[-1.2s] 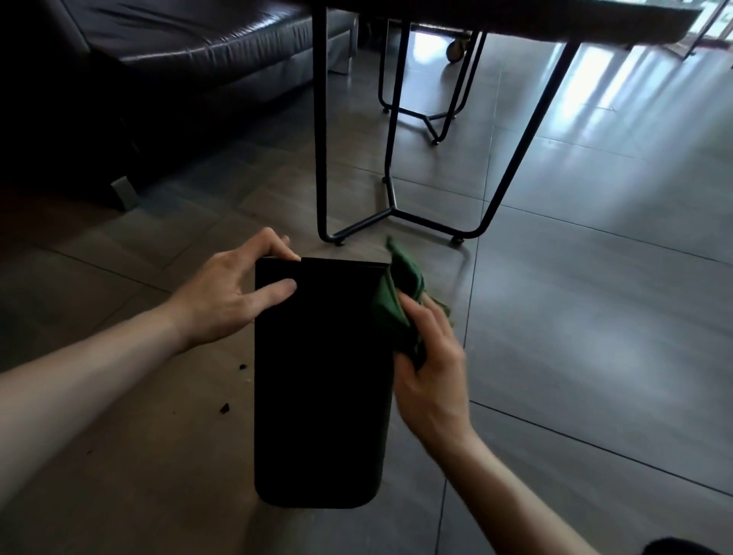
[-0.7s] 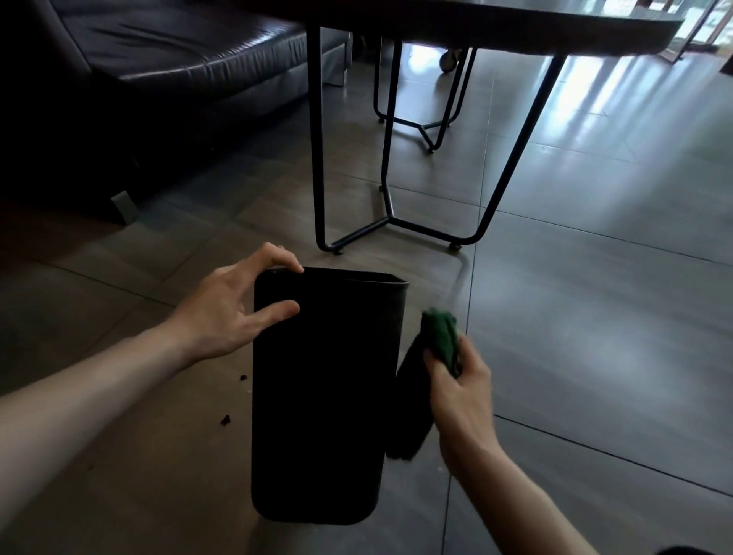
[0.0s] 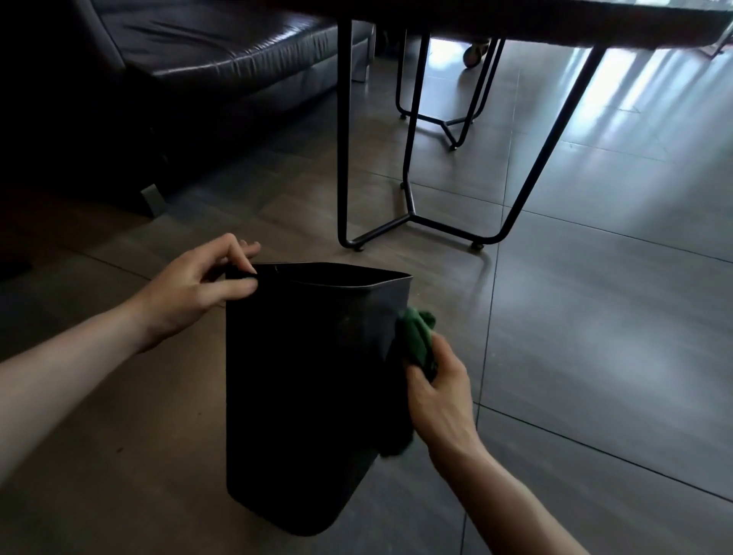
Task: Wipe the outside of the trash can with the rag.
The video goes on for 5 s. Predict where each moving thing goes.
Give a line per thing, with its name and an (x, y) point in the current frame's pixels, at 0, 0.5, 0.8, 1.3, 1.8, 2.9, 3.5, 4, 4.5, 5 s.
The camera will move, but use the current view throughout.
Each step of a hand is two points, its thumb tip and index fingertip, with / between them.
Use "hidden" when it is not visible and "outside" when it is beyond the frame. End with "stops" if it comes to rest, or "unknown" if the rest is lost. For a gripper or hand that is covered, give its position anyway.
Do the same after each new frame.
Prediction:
black trash can: (310, 389) (308, 389) (310, 390) (305, 389) (309, 391) (303, 399) (327, 361) (395, 319) (394, 322) (389, 333)
green rag: (410, 366) (328, 378) (301, 374) (292, 449) (305, 466) (439, 359) (452, 365) (505, 338) (497, 338) (517, 270)
left hand: (256, 293)/(249, 285) (267, 263)/(285, 251) (280, 272)/(293, 240) (257, 276)/(279, 246) (262, 280)/(286, 244) (227, 299)/(265, 267) (259, 256)/(270, 279) (321, 269)/(325, 255) (317, 274)/(324, 249) (358, 248)/(338, 201)
right hand: (408, 360)/(404, 328) (313, 426)/(299, 415) (326, 403)/(312, 393) (303, 478)/(295, 480) (283, 517)/(274, 518) (414, 323)/(421, 308) (444, 332)/(452, 319) (501, 305)/(512, 294) (496, 304)/(507, 298) (512, 257)/(490, 229)

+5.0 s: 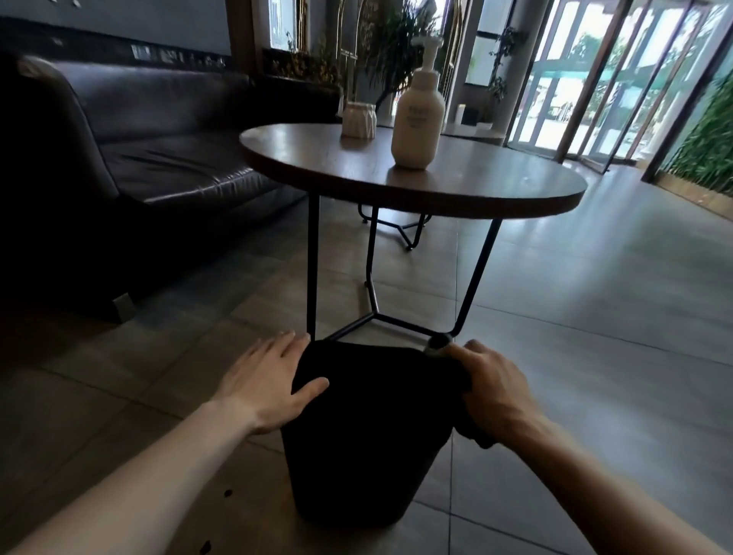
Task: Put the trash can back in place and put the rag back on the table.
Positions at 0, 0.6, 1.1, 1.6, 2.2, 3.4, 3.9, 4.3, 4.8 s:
green rag: (458, 389) (404, 341) (418, 338) (412, 297) outside outside outside (540, 14) (514, 79)
left hand: (326, 376)/(308, 330) (416, 361)/(419, 284) (410, 340)/(427, 308) (375, 303)/(386, 271) outside outside outside (509, 19)/(511, 7) (486, 82)/(492, 71)
right hand: (453, 377)/(433, 353) (410, 335)/(419, 306) (404, 376)/(419, 310) (430, 315)/(426, 284) outside outside outside (564, 14)/(549, 7) (534, 85)/(524, 72)

